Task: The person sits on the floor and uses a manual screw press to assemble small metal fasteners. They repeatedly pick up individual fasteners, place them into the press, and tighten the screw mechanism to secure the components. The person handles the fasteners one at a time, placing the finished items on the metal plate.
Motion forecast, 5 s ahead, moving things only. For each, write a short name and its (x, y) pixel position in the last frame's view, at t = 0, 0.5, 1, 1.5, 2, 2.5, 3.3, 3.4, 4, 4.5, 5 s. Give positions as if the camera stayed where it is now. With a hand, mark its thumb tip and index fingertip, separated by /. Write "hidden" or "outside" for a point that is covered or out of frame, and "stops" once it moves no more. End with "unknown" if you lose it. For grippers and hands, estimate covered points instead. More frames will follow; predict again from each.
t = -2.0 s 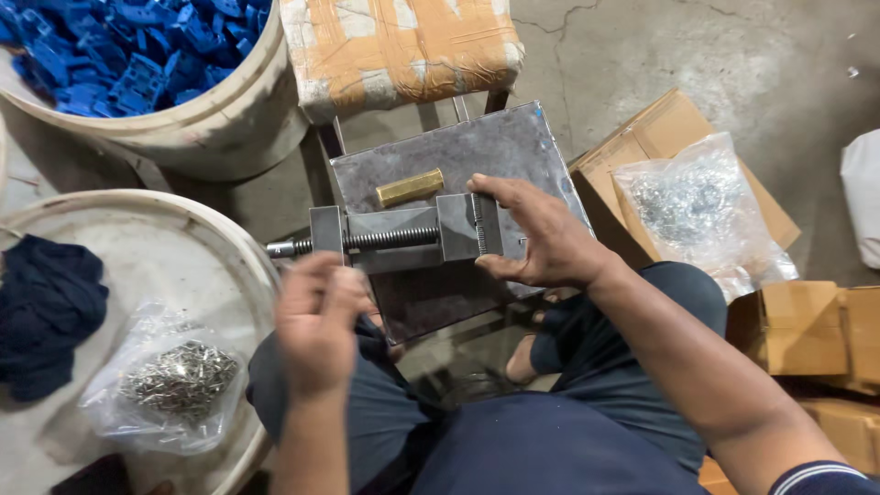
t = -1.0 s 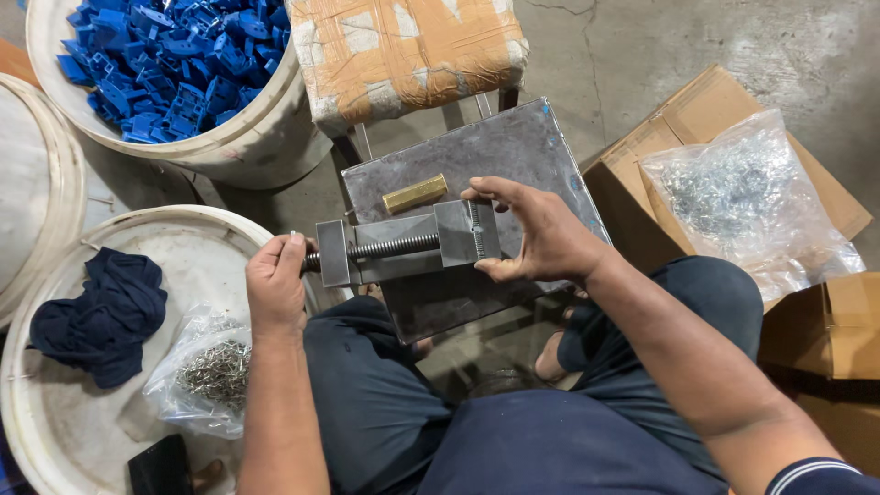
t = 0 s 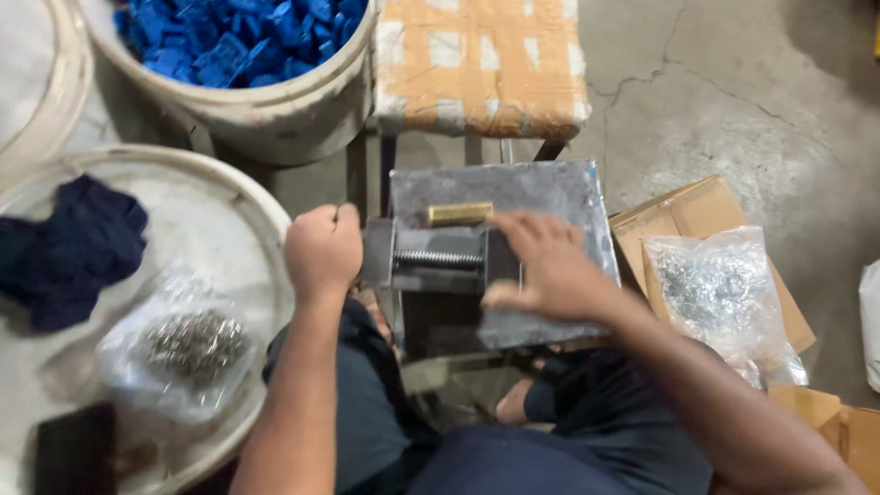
steel screw vise: (443, 258) (457, 259) (451, 244) (448, 246) (443, 240) (439, 240) (441, 233) (441, 232) (444, 242) (448, 251) (504, 244)
brass hexagonal bar: (459, 213) (441, 213) (596, 205) (560, 189) (535, 204) (527, 224) (539, 247) (525, 236) hidden hidden hidden
left hand: (346, 207)/(342, 232) (501, 316)/(493, 249) (489, 284)/(511, 211) (493, 288)/(494, 224) (488, 282)/(490, 223) (485, 277)/(488, 222) (480, 272)/(485, 217) (483, 271)/(486, 216) (484, 279)/(483, 223) (480, 285)/(490, 228) (486, 219)/(464, 146)
right hand: (487, 283)/(492, 206) (456, 231)/(433, 204) (624, 169)/(606, 174) (566, 158)/(562, 140) (551, 187)/(541, 175) (548, 208)/(535, 196) (551, 240)/(536, 226) (542, 226)/(529, 217) (545, 198)/(527, 192) (546, 150)/(528, 153) (487, 187)/(487, 173)

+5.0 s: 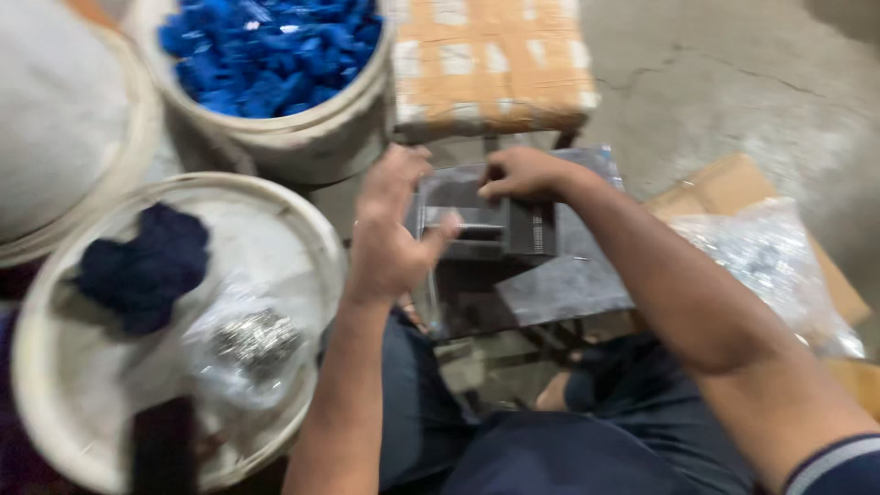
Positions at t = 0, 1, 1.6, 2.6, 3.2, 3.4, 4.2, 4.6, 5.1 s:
steel screw vise: (474, 230) (474, 230) (474, 230) (416, 242) (450, 234) stops
bunch of small metal pins: (538, 230) (538, 230) (538, 230) (495, 278) (505, 280) (505, 281) (515, 289) (402, 289) hidden
left hand: (461, 218)/(429, 160) (342, 263)/(337, 241) (312, 269)/(309, 261) (473, 236)/(533, 252) (509, 261)/(524, 267) (505, 266)/(519, 272) (507, 272)/(517, 281) (411, 279)/(424, 281) (244, 325)/(253, 334)
right hand: (479, 196)/(480, 184) (513, 285)/(560, 192) (531, 301)/(566, 231) (517, 302)/(515, 234) (581, 282)/(587, 244) (576, 282)/(577, 250) (551, 273)/(555, 259) (582, 249)/(587, 243) (586, 243)/(591, 240)

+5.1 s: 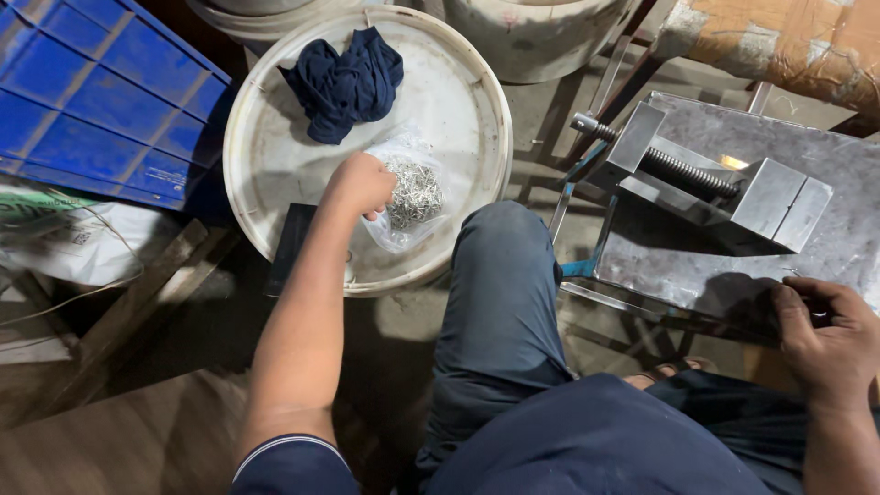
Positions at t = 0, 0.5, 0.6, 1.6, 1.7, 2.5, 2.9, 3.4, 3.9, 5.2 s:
steel screw vise: (708, 182) (708, 182) (708, 182) (708, 182) (708, 182) (708, 182) (699, 221) (671, 219) (685, 211) (685, 211)
single metal pin: hidden hidden hidden (751, 344) (752, 341) (767, 313) (766, 314) (762, 313) (737, 318) (756, 238)
left hand: (385, 185)/(387, 197) (421, 184)/(420, 187) (427, 187)/(426, 191) (677, 325)/(665, 300) (641, 261)/(624, 247) (523, 158)/(520, 152) (523, 156)/(522, 145) (533, 170)/(531, 144) (718, 325)/(722, 327) (715, 340)/(712, 328)
right hand: (781, 293)/(788, 293) (817, 314)/(820, 310) (831, 320)/(829, 312) (770, 352)/(761, 349) (782, 345)/(772, 340) (768, 322)/(759, 319) (766, 322)/(756, 320) (762, 321)/(754, 318) (748, 329)/(738, 328) (760, 248)/(768, 241)

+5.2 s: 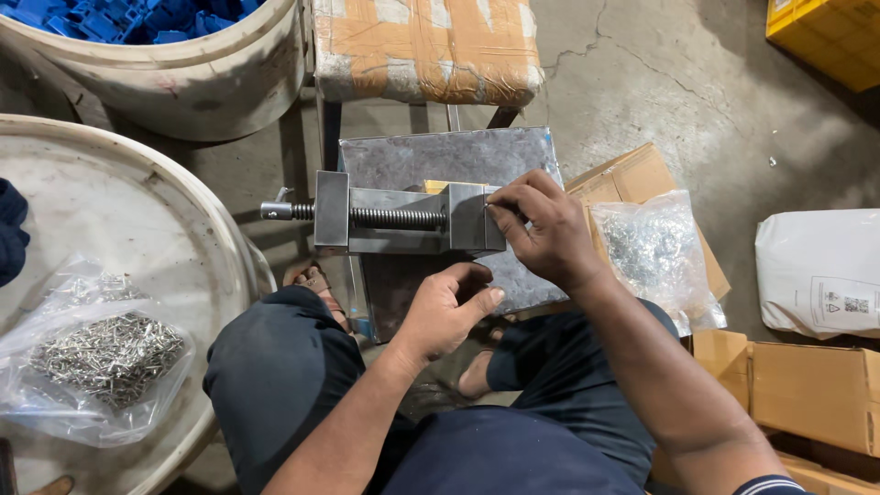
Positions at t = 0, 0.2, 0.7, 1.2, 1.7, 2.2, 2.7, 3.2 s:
handful of small metal fasteners: hidden hidden hidden hidden (578, 294) (578, 297) (582, 294) (604, 306)
left hand: (499, 293)/(495, 279) (490, 295)/(484, 278) (359, 305)/(353, 301) (296, 310)/(281, 292) (283, 306)/(263, 302) (280, 293)/(261, 284) (265, 295)/(247, 294) (332, 297)/(321, 290)
right hand: (493, 209)/(496, 201) (519, 209)/(515, 195) (632, 301)/(625, 294) (577, 271)/(596, 254) (583, 277)/(593, 263) (587, 277)/(581, 278) (591, 286)/(592, 285) (612, 295)/(609, 290)

